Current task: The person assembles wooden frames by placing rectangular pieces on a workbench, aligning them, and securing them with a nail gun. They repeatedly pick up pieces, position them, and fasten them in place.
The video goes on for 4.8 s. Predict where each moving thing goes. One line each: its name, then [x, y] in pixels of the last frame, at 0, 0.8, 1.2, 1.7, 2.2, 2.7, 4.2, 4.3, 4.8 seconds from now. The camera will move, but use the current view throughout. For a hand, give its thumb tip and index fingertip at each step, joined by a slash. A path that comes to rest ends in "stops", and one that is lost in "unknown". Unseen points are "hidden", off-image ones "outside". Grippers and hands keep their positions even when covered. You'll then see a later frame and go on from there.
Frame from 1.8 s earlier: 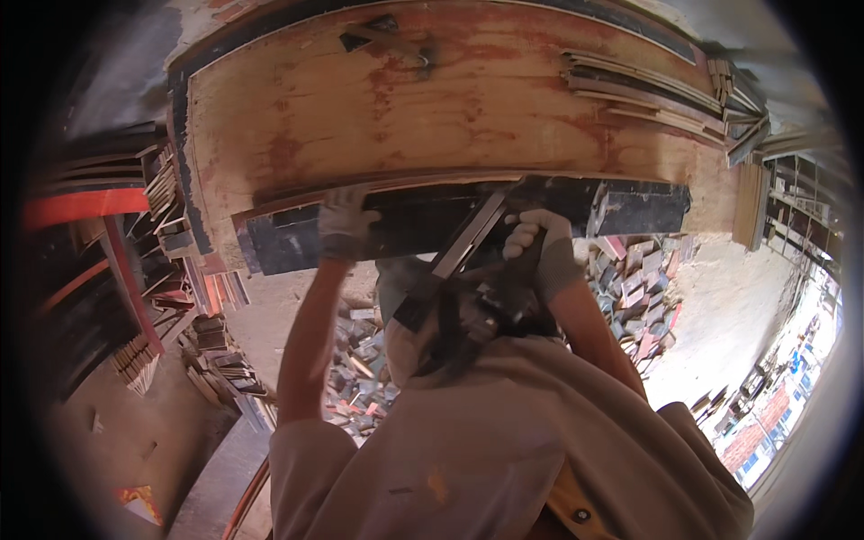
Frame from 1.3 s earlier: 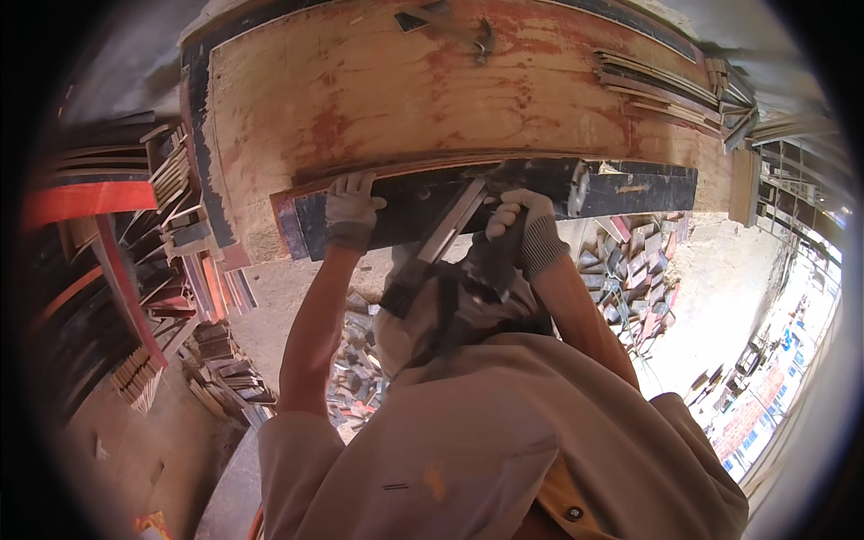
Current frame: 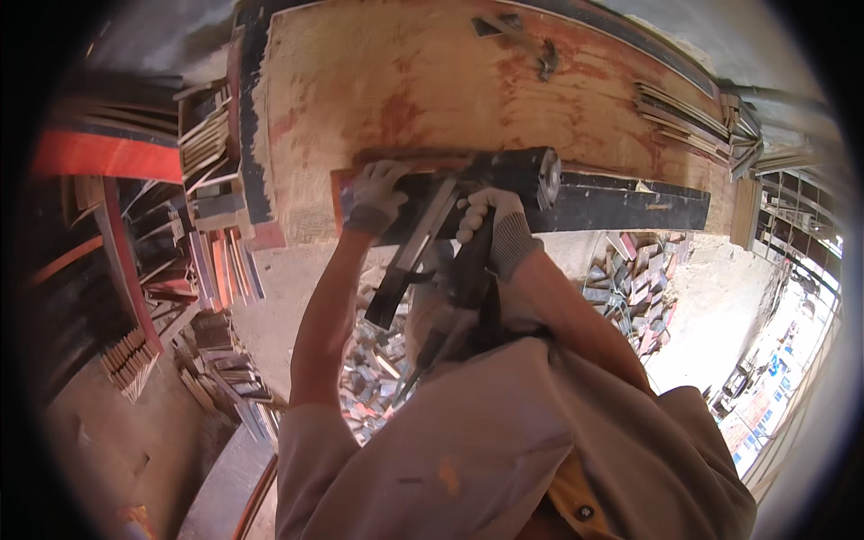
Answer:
black pneumatic nail gun: [473, 216] [705, 264] [709, 204] [706, 198] [706, 198] [706, 198] [703, 196] [709, 202] [722, 261]
long black plywood panel: [540, 202] [540, 202] [583, 218] [630, 202] [574, 194] [560, 183] [564, 212] [552, 191] [552, 191]
left hand: [404, 198]/[408, 171] [597, 200]/[596, 163] [601, 204]/[600, 172] [628, 201]/[644, 196] [606, 222]/[615, 195] [629, 247]/[626, 215] [670, 217]/[664, 187] [669, 217]/[663, 188] [605, 211]/[593, 175]
right hand: [473, 197]/[468, 200] [706, 254]/[704, 257] [706, 202]/[713, 202] [731, 204]/[719, 200] [697, 233]/[694, 228] [677, 233]/[687, 216] [693, 190]/[697, 182] [703, 194]/[703, 195] [728, 254]/[731, 265]

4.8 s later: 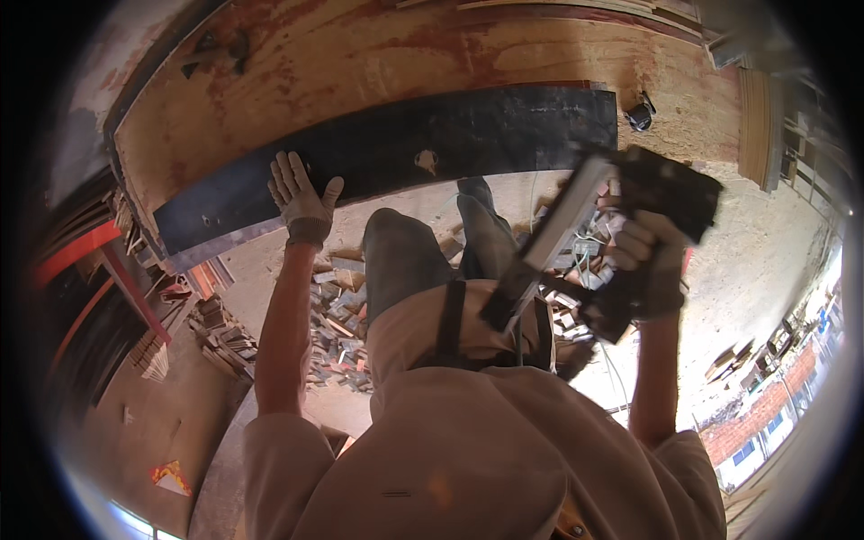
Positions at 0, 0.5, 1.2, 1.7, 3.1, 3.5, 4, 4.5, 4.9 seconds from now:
black pneumatic nail gun: [614, 229] [428, 261] [387, 261] [534, 247] [676, 108] [662, 107] stops
long black plywood panel: [398, 146] [398, 146] [398, 146] [398, 146] [409, 158] [373, 146] [291, 132] [197, 291] [129, 311]
left hand: [344, 180]/[290, 153] [350, 180]/[306, 145] [349, 182]/[311, 143] [276, 216]/[249, 195] [320, 205]/[322, 203] [330, 178]/[346, 186] [241, 270]/[252, 245] [187, 334]/[185, 329] [150, 311]/[151, 309]
right hand: [646, 210]/[658, 235] [448, 225]/[468, 243] [413, 227]/[404, 232] [575, 211]/[589, 237] [677, 116]/[687, 115] [614, 120]/[616, 122] [649, 217]/[661, 198] [145, 294]/[122, 260] [79, 392]/[68, 376]

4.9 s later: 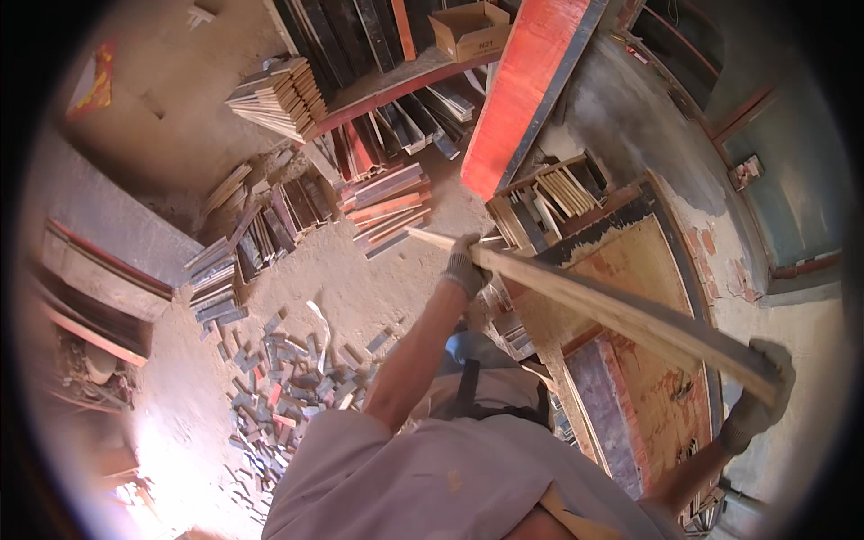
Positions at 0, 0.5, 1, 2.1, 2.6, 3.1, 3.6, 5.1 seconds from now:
long black plywood panel: [581, 290] [512, 77] [526, 42] hidden hidden hidden hidden hidden
narrow black wood strip: hidden hidden hidden hidden hidden [697, 484] [697, 471] [666, 500]
left hand: [476, 233]/[481, 239] [462, 102]/[474, 109] [430, 167]/[433, 176] [607, 453]/[629, 441] [632, 487]/[637, 471] [629, 497]/[641, 479] [633, 502]/[642, 482] [627, 471]/[639, 460]
right hand: [760, 378]/[768, 348] [549, 35]/[555, 30] [551, 108]/[561, 106] [460, 510]/[458, 509] outside [663, 526]/[664, 522] [691, 472]/[691, 471] [635, 517]/[646, 508]

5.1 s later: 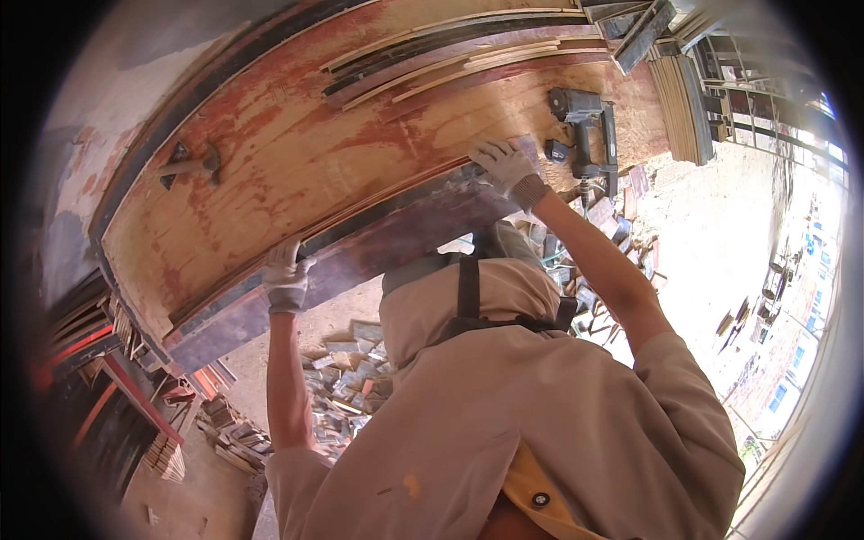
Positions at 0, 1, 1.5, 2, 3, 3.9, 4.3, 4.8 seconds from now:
black pneumatic nail gun: [586, 131] [586, 131] [586, 131] [586, 131] [586, 131] [600, 124] [586, 192] [522, 201]
tape measure: [556, 150] [540, 184] [577, 144] [553, 141] [543, 141] [539, 147] hidden hidden
narrow black wood strip: [337, 232] [386, 209] [386, 210] [365, 217] [352, 221] [332, 233] stops
left hand: [314, 260]/[298, 239] [553, 178]/[545, 179] [438, 190]/[428, 167] [418, 204]/[409, 179] [411, 207]/[397, 183] [419, 204]/[410, 182] [425, 194]/[414, 177] [423, 184]/[417, 178]
right hand: [474, 182]/[467, 154] [553, 191]/[543, 141] [579, 146]/[581, 147] [555, 142]/[560, 143] [542, 143]/[548, 140] [584, 127]/[591, 132] [593, 169]/[607, 179] [532, 176]/[541, 181]

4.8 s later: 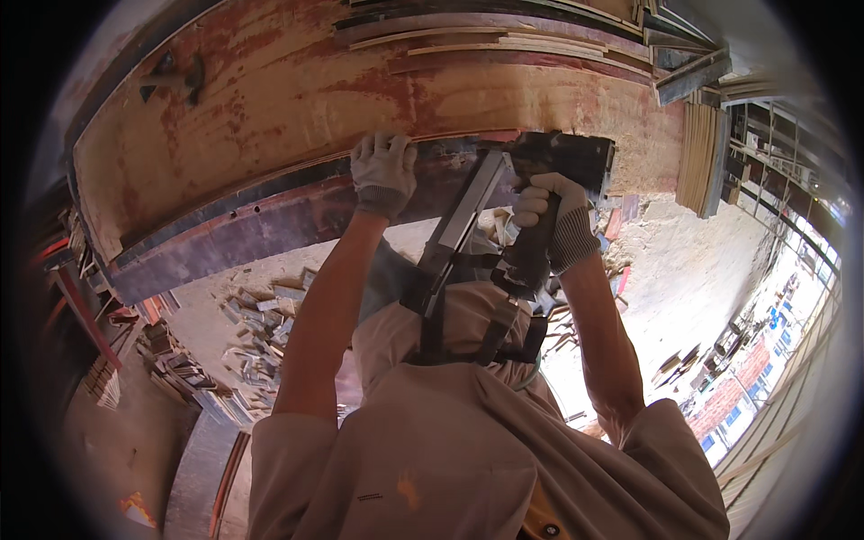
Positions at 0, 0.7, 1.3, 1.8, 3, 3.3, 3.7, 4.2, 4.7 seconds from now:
black pneumatic nail gun: [520, 202] [493, 210] [416, 219] [400, 225] [241, 264] [211, 272] [187, 280] [153, 288] [133, 302]
narrow black wood strip: [297, 180] [282, 184] [254, 195] [257, 190] [220, 202] stops
left hand: [412, 150]/[408, 141] [311, 178]/[308, 163] [316, 177]/[311, 159] [237, 213]/[223, 190] [173, 244]/[161, 223] [173, 244]/[163, 224] [158, 251]/[150, 232] [145, 256]/[139, 238] [130, 269]/[117, 258]
right hand: [538, 177]/[546, 185] [506, 179]/[506, 187] [419, 189]/[435, 203] [394, 191]/[411, 207] [227, 244]/[234, 257] [196, 251]/[203, 262] [175, 260]/[179, 269] [142, 276]/[141, 281] [121, 289]/[121, 292]

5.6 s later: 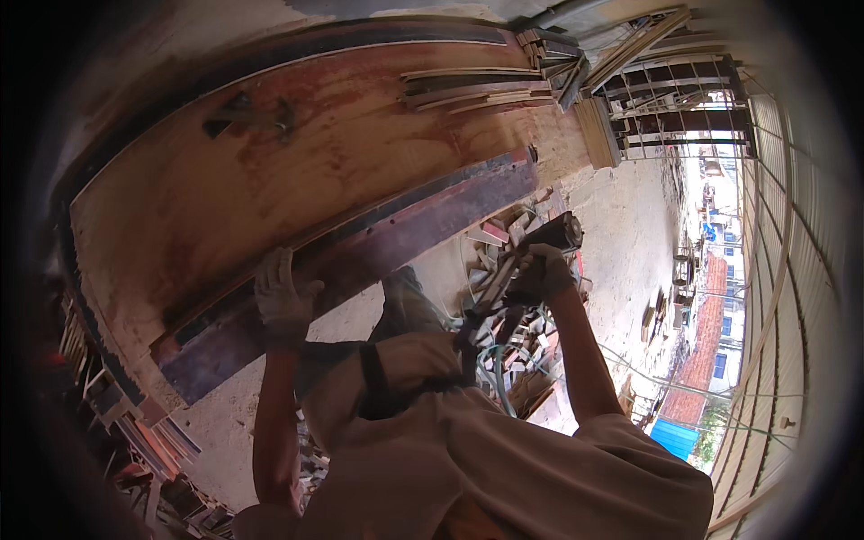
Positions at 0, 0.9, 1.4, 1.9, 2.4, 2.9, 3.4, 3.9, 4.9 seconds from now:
black pneumatic nail gun: [533, 263] [540, 155] [540, 155] [540, 155] [540, 161] [583, 187] [545, 215] [545, 219] [560, 163]
long purple-red plywood panel: [358, 259] [391, 256] [387, 243] [371, 244] [383, 239] [378, 247] stops
left hand: [318, 280]/[288, 251] [358, 277]/[363, 251] [377, 286]/[385, 247] [406, 274]/[382, 244] [437, 235]/[416, 212] [420, 203]/[396, 186] [417, 204]/[392, 189] [420, 202]/[396, 187] [397, 230]/[364, 236]
right hand: [531, 245]/[535, 252] [537, 157]/[532, 155] [535, 163]/[526, 164] [524, 185]/[523, 170] [531, 158]/[535, 155] [587, 170]/[592, 175] [543, 205]/[554, 207] [541, 208]/[551, 210] [551, 157]/[552, 160]

